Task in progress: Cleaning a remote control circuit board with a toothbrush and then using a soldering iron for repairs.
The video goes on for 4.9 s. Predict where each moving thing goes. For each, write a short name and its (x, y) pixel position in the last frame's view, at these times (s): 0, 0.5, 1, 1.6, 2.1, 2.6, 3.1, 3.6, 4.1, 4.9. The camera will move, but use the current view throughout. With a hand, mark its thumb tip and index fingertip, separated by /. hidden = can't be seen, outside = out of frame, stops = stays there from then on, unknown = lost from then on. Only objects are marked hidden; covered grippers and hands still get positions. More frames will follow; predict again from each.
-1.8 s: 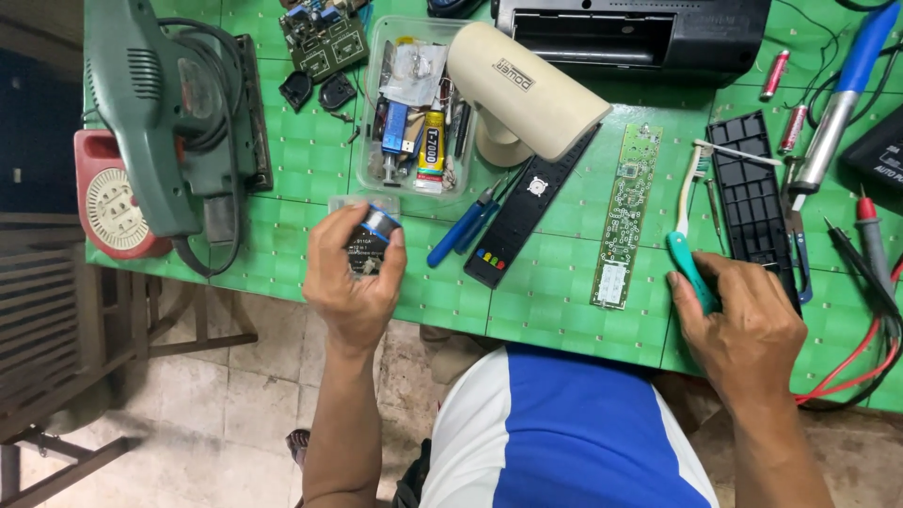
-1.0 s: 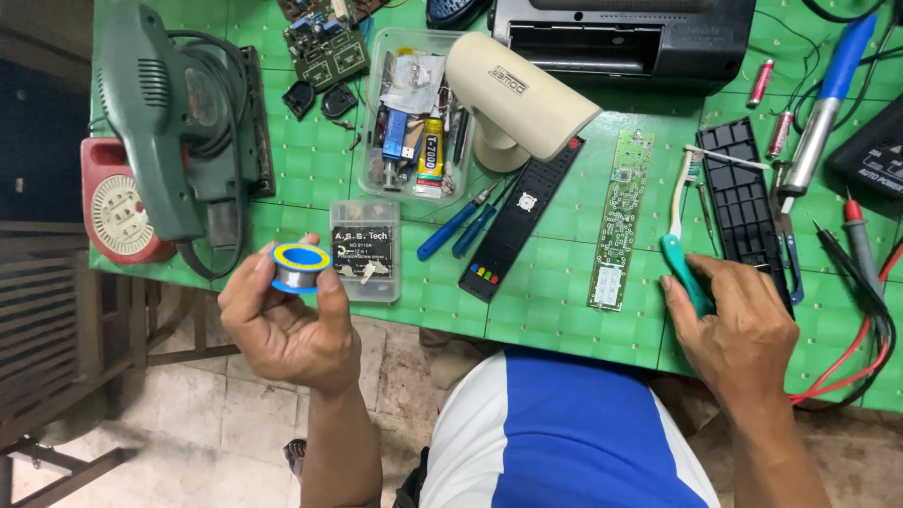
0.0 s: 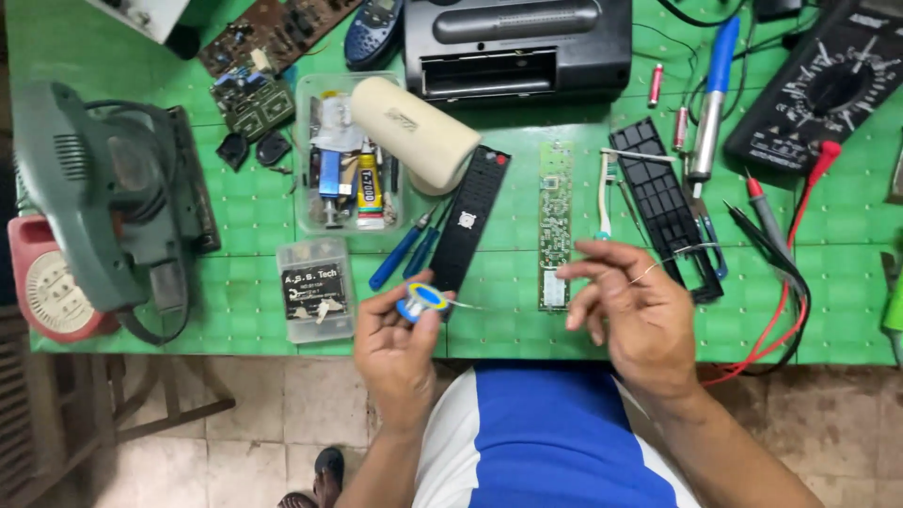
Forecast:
blue spool of solder wire: (422, 302) (512, 299) (491, 282) (541, 299) (525, 310) (530, 288) (563, 311) (539, 295) (574, 315) (541, 280)
left hand: (433, 311)/(408, 293) (530, 317)/(517, 278) (471, 286)/(486, 261) (549, 317)/(542, 282) (508, 321)/(519, 286) (527, 293)/(526, 262) (586, 327)/(555, 300) (542, 293)/(536, 281) (575, 328)/(565, 306) (536, 274)/(544, 266)
right hand: (603, 270)/(580, 248) (676, 285)/(608, 285) (616, 251)/(568, 261) (565, 342)/(538, 314) (561, 302)/(558, 297) (589, 294)/(580, 299) (630, 284)/(622, 305) (689, 295)/(682, 295) (584, 331)/(578, 310) (893, 257)/outside

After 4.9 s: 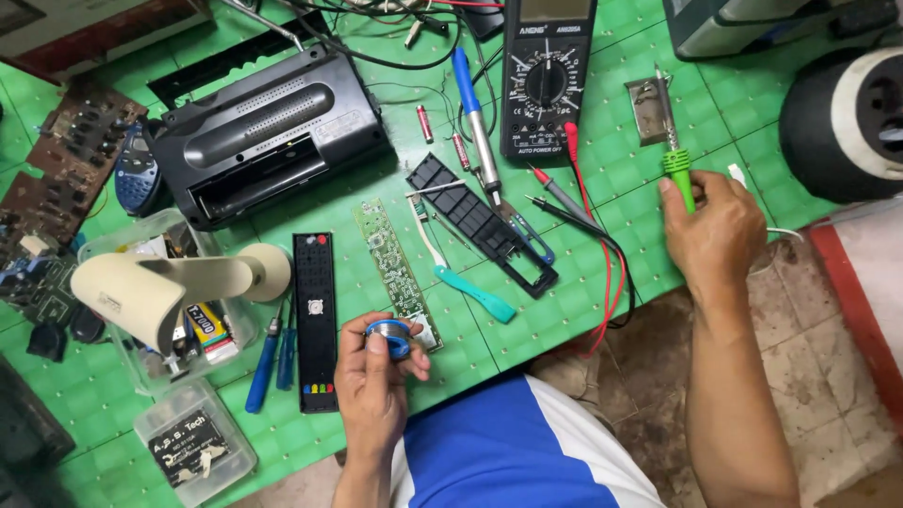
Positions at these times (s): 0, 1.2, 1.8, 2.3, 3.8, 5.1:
blue spool of solder wire: (388, 337) (401, 315) (410, 306) (412, 308) (414, 310) (374, 352)
green-handled soldering iron: (677, 164) (612, 275) (586, 298) (581, 302) (581, 306) (655, 243)
left hand: (377, 336)/(389, 321) (419, 318)/(400, 306) (426, 311)/(407, 300) (429, 313)/(409, 302) (431, 315)/(411, 304) (379, 345)/(348, 334)
right hand: (669, 184)/(691, 178) (631, 283)/(612, 282) (602, 300)/(597, 316) (602, 305)/(586, 306) (600, 307)/(588, 315) (662, 260)/(657, 252)

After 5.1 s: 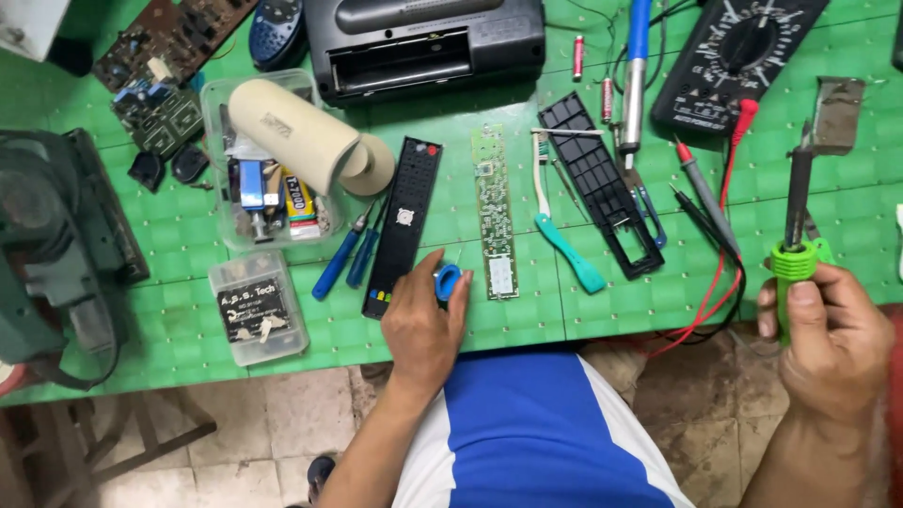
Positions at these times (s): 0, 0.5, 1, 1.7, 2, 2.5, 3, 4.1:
green-handled soldering iron: (794, 261) (757, 280) (621, 295) (552, 286) (554, 286) (557, 287) (559, 287) (577, 293)
black multimeter probe with lead: (696, 217) (696, 217) (696, 217) (696, 217) (696, 217) (676, 235) (689, 235) hidden
red and grey multimeter probe with lead: (697, 178) (697, 178) (697, 178) (697, 178) (697, 178) (694, 180) (688, 161) (688, 161)
left hand: (467, 275)/(439, 254) (452, 272)/(430, 245) (592, 352)/(591, 307) (573, 303)/(594, 305) (573, 304)/(593, 310) (575, 308)/(591, 319) (580, 310)/(588, 304) (608, 319)/(562, 331)
right hand: (801, 280)/(791, 271) (763, 303)/(753, 287) (622, 325)/(637, 299) (777, 288)/(781, 280) (767, 272)/(784, 261) (690, 263)/(701, 253) (819, 253)/(838, 256) (637, 137)/(647, 143)

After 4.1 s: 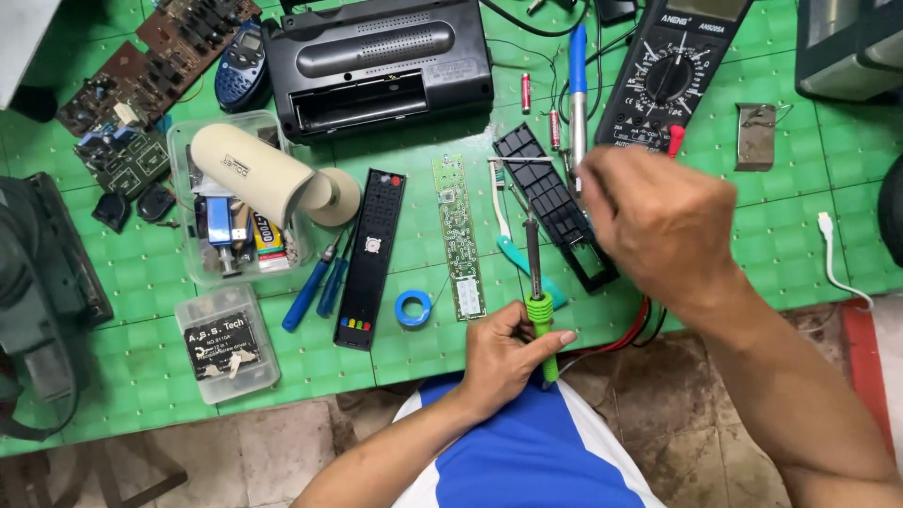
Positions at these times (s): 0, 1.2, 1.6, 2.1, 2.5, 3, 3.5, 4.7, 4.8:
small green utility knife: hidden (558, 218) (549, 209) (575, 178) (574, 177) (573, 175) (572, 174) (557, 203) (553, 203)
left hand: (570, 333)/(527, 347) (572, 333)/(532, 344) (571, 332)/(525, 345) (571, 330)/(520, 345) (572, 329)/(523, 344) (572, 330)/(523, 343) (572, 329)/(522, 344) (550, 325)/(544, 325) (555, 324)/(550, 325)
right hand: (575, 163)/(585, 168) (561, 214)/(571, 216) (551, 207)/(560, 212) (577, 178)/(586, 180) (570, 184)/(583, 201) (547, 210)/(558, 217) (573, 173)/(581, 175) (559, 201)/(563, 200) (556, 197)/(560, 196)

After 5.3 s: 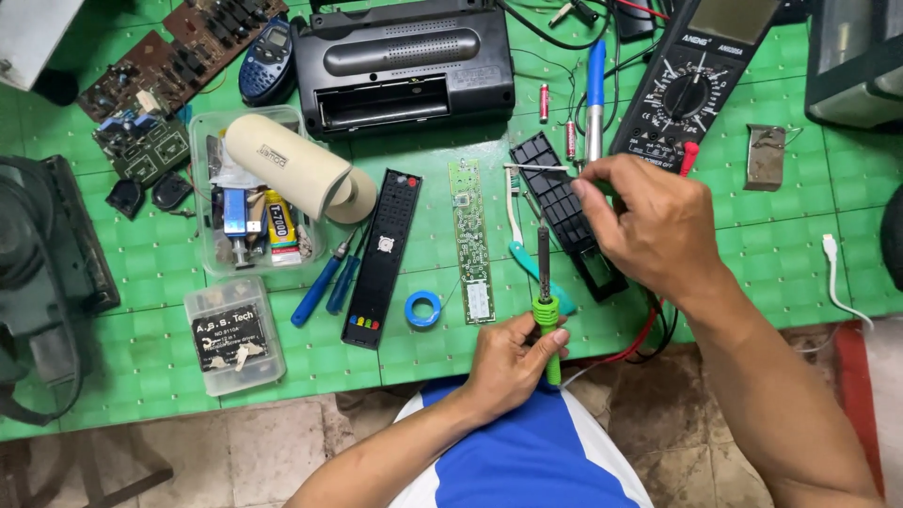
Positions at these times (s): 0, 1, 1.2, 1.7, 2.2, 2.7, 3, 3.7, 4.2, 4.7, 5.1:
green-handled soldering iron: (546, 312) (548, 313) (548, 312) (549, 312) (546, 307) (565, 297) (574, 277) (592, 265) (595, 269) stops
small green utility knife: (590, 178) (590, 189) (601, 185) (629, 176) (754, 242) (762, 240) stops
left hand: (564, 328)/(563, 328) (576, 341)/(547, 337) (575, 340)/(545, 339) (580, 336)/(530, 350) (575, 330)/(539, 345) (592, 319)/(588, 306) (580, 324)/(563, 296) (440, 320)/(423, 308) (411, 314)/(406, 311) (417, 313)/(414, 310) (423, 310)/(418, 306)
right hand: (580, 185)/(584, 183) (581, 187)/(586, 188) (574, 195)/(581, 192) (619, 173)/(623, 172) (792, 248)/(791, 218) (578, 354)/(592, 313) (589, 317)/(591, 294) (595, 287)/(601, 276) (598, 292)/(604, 280) stops

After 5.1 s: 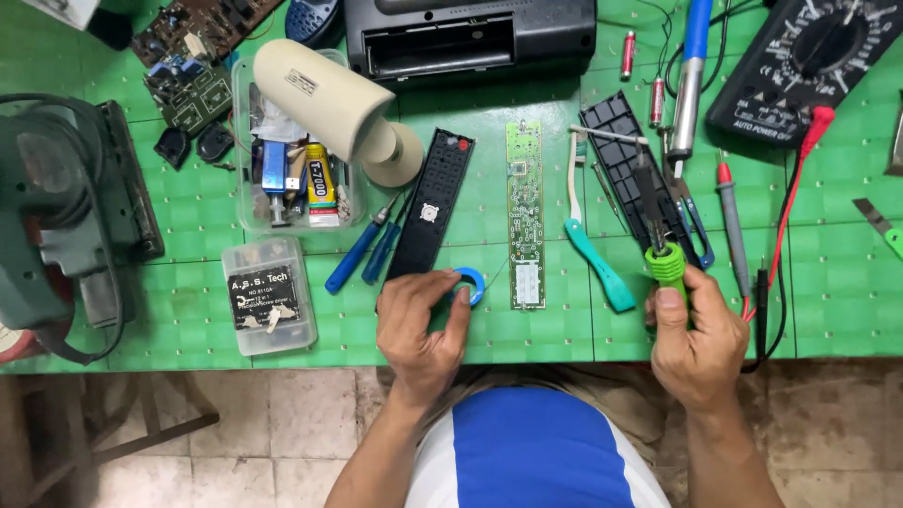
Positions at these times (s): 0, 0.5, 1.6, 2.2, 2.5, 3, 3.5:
green-handled soldering iron: (665, 262) (652, 259) (859, 265) (831, 253) stops
left hand: (463, 285)/(457, 280) (465, 283)/(463, 281) (420, 318)/(418, 314) (414, 323)/(404, 320) (418, 323)/(409, 319) (412, 327)/(405, 322) (400, 355)/(396, 348)
right hand: (669, 290)/(669, 271) (661, 285)/(657, 271) (851, 289)/(871, 291) (829, 280)/(853, 278) (832, 282)/(854, 282) (837, 282)/(857, 276) (897, 303)/outside

